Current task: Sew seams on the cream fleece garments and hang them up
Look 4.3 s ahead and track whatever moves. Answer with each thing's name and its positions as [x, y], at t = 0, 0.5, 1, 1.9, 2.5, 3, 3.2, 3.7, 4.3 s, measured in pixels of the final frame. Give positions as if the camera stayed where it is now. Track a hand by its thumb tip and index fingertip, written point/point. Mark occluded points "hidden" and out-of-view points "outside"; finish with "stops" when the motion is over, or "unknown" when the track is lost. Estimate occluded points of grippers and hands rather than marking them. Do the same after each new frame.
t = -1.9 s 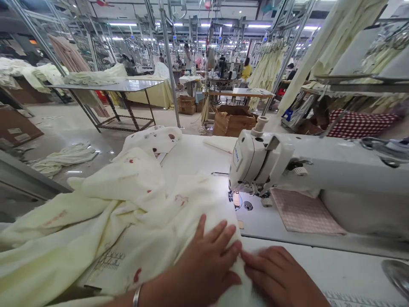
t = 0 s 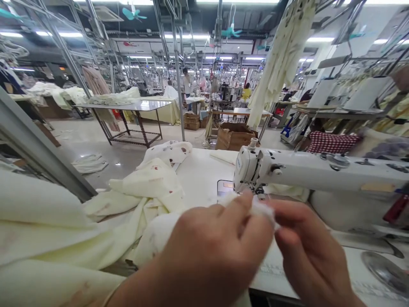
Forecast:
cream fleece garment: [163, 243] [191, 231] [195, 231] [194, 234] [196, 233] [198, 232] [197, 231] [198, 231] [196, 228]
left hand: [247, 228]/[241, 232] [214, 173]/[216, 163] [218, 210]/[222, 213] [231, 220]/[228, 218] [230, 219]/[228, 219] [228, 216]/[227, 218] [228, 216]/[227, 218] [228, 213]/[226, 217] [237, 232]/[234, 219]
right hand: [278, 230]/[265, 205] [250, 257]/[247, 235] [247, 241]/[239, 221] [235, 265]/[226, 254] [248, 260]/[241, 271] [248, 267]/[239, 268] [248, 262]/[238, 263] [247, 262]/[238, 263] [248, 252]/[240, 255]

